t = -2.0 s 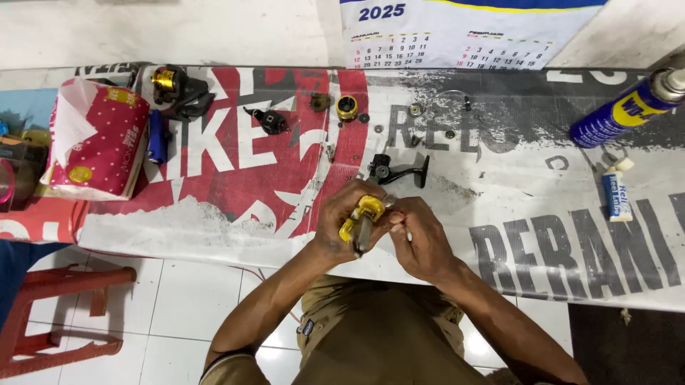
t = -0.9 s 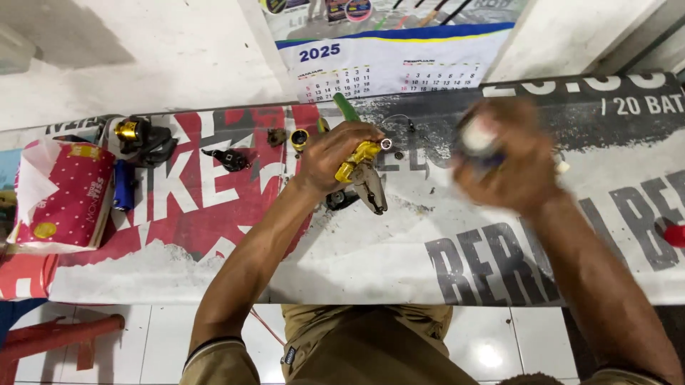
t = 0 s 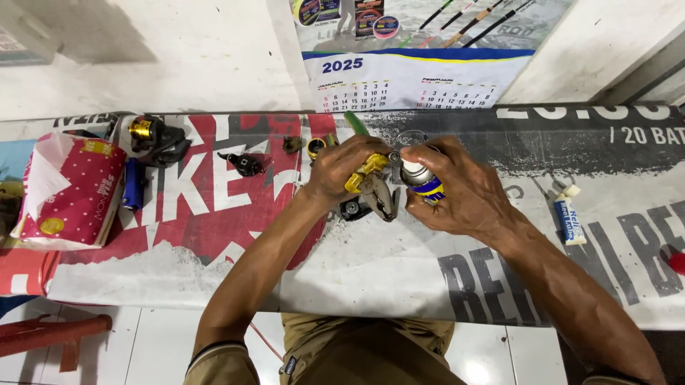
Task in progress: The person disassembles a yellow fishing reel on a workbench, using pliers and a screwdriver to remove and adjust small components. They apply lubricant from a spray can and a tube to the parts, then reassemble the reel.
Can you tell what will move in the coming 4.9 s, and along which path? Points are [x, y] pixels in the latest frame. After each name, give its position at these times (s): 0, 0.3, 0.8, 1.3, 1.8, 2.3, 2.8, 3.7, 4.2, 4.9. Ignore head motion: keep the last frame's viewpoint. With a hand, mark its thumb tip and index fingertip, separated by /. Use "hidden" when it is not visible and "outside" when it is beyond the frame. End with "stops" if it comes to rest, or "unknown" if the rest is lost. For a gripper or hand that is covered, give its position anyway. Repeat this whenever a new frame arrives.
yellow and green pliers: [368, 176] [370, 175] [366, 178] [363, 180] [353, 193] [323, 191] [329, 196] [339, 202] stops
blue WD-40 spray can: [422, 180] [422, 176] [512, 133] [545, 135] stops
red-handled screwdriver: hidden hidden hidden hidden [382, 191] [400, 205] [394, 210] [407, 213] [400, 218] [399, 224]
small metal bearing: [394, 156] [394, 155] [388, 160] [384, 160] [380, 169] [349, 198] [346, 203] [353, 213] [351, 214] [361, 211]
left hand: [337, 190]/[372, 140] [362, 180]/[387, 142] [377, 182]/[382, 151] [373, 182]/[383, 154] [377, 194]/[374, 169] [328, 192]/[324, 150] [335, 202]/[331, 146] [349, 214]/[341, 155] [343, 213]/[323, 139] [337, 210]/[325, 137]
right hand: [413, 191]/[411, 152] [413, 186]/[411, 148] [490, 128]/[535, 83] [534, 124]/[642, 108] [384, 195]/[377, 187] [408, 213]/[396, 190] [403, 212]/[387, 192] [412, 205]/[377, 202] [403, 213]/[381, 205] [403, 228]/[389, 208]

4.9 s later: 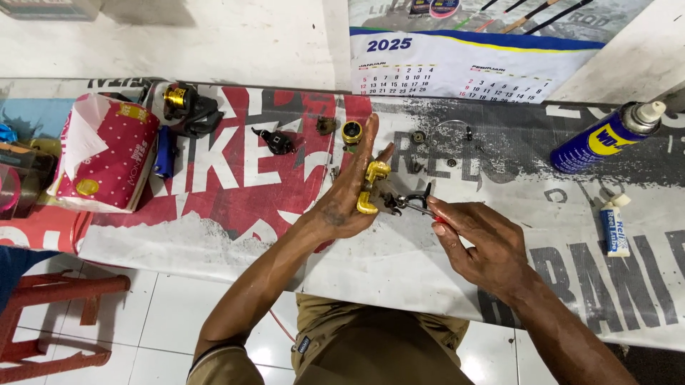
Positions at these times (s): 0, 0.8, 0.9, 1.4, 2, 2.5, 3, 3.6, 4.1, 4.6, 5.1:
red-handled screwdriver: [440, 219] [427, 215] [426, 216] [424, 211] [421, 213] [424, 214] [421, 214] [424, 223] [424, 214] [428, 212] [430, 211]
small metal bearing: [400, 202] [389, 197] [386, 198] [385, 199] [385, 202] [388, 200] [387, 199] [388, 198] [386, 201] [390, 192] [393, 196]
left hand: [372, 198]/[372, 121] [364, 187]/[374, 147] [359, 180]/[370, 143] [364, 175]/[368, 134] [379, 181]/[383, 152] [385, 181]/[379, 146] [378, 197]/[377, 157] [384, 201]/[387, 164] [377, 199]/[382, 162] [373, 188]/[386, 145] [381, 180]/[386, 128]
right hand: [444, 224]/[432, 202] [431, 220]/[420, 203] [430, 222]/[419, 205] [432, 212]/[423, 197] [426, 216]/[417, 200] [426, 218]/[417, 199] [424, 217]/[419, 198] [439, 224]/[409, 226] [427, 226]/[424, 194] stops

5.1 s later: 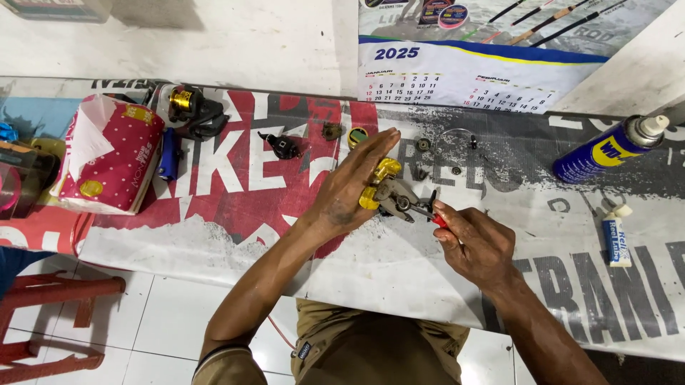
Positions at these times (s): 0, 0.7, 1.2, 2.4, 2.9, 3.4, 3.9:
red-handled screwdriver: [439, 219] [439, 217] [432, 221] [425, 230] [425, 226] [432, 221] [440, 220]
left hand: [392, 187]/[398, 137] [390, 184]/[403, 157] [403, 195]/[390, 167] [403, 208]/[392, 170] [401, 202]/[396, 169] [405, 194]/[394, 173] [395, 182]/[407, 145]
right hand: [440, 232]/[438, 204] [442, 228]/[438, 204] [437, 232]/[432, 207] [439, 227]/[418, 244] [430, 233]/[416, 229] [424, 235]/[430, 213] [440, 232]/[437, 218]

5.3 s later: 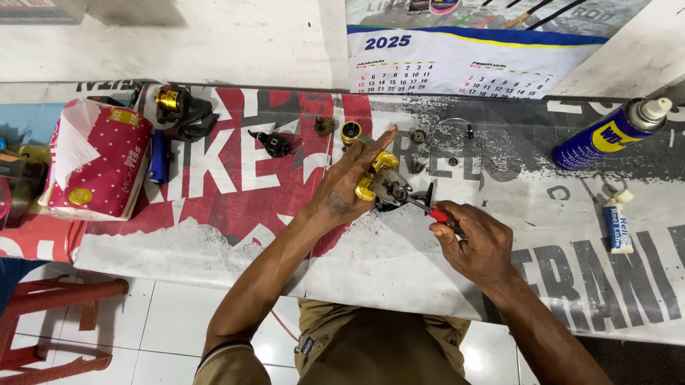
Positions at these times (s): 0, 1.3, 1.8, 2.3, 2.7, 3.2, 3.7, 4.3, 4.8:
yellow and green pliers: [378, 178] [374, 175] [370, 176] [368, 179] [363, 183] [361, 184] [356, 183] stops
red-handled screwdriver: [438, 215] [433, 212] [429, 213] [428, 216] [422, 221] [418, 220] [409, 223] [406, 216] [409, 216]
small metal bearing: [399, 194] [392, 190] [386, 194] [385, 196] [376, 199] [375, 203] [367, 204] [363, 194] [367, 195]
left hand: [383, 179]/[395, 130] [387, 179]/[387, 144] [389, 189]/[386, 144] [387, 192]/[381, 154] [386, 190]/[379, 165] [384, 190]/[378, 164] [379, 193]/[373, 165] [372, 179]/[366, 159] [375, 182]/[371, 160]
right hand: [433, 222]/[438, 208] [429, 216]/[437, 197] [429, 220]/[432, 199] [426, 224]/[433, 200] [433, 236]/[416, 219] [421, 231]/[425, 197] [417, 235]/[406, 229] [412, 239]/[414, 213] [417, 235]/[417, 208]

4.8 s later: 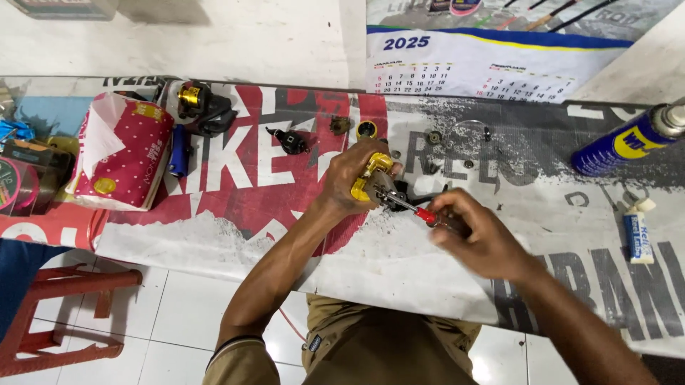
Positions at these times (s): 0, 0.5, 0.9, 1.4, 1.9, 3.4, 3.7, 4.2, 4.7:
yellow and green pliers: [372, 179] [375, 180] [375, 179] [376, 180] [380, 182] [431, 176] stops
small metal bearing: [383, 194] [385, 196] [387, 193] [387, 194] [393, 197] [464, 209] stops
left hand: [392, 181]/[388, 160] [395, 186]/[390, 162] [393, 183]/[389, 157] [395, 182]/[392, 161] [399, 187]/[394, 160] [443, 149]/[442, 146] [439, 147]/[441, 152] stops
right hand: [433, 236]/[434, 209] [441, 238]/[433, 230] [448, 209]/[435, 245] [445, 211]/[431, 241] [443, 206]/[429, 246] [482, 196]/[462, 196] [473, 184]/[474, 205] [473, 207]/[456, 181] [471, 212]/[459, 197]

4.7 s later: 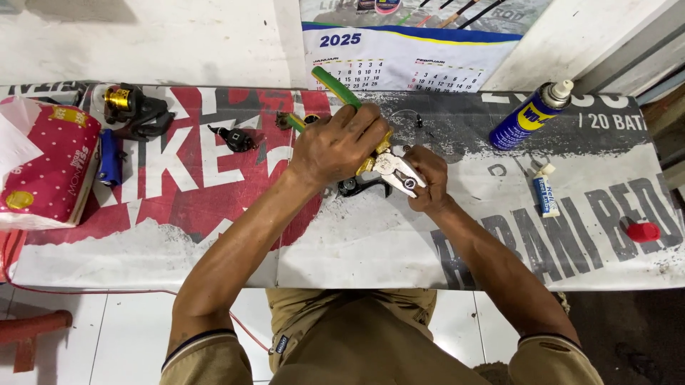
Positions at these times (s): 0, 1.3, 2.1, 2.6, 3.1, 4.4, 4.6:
red-handled screwdriver: hidden [414, 190] [405, 192] [422, 175] [406, 201] [415, 179] [401, 181]
small metal bearing: [409, 183] [405, 180] [395, 177] [398, 164] [393, 166] [389, 170] [388, 169]
left hand: [380, 121]/[377, 128] [372, 120]/[372, 125] [385, 163]/[372, 126] [381, 154]/[375, 118] [376, 148]/[369, 117] [390, 150]/[378, 123] [393, 163]/[382, 127]
right hand: [414, 186]/[402, 176] [386, 179]/[388, 178] [406, 184]/[407, 207] [415, 182]/[417, 155] [409, 187]/[408, 222] [412, 179]/[413, 191] [408, 183]/[407, 212]

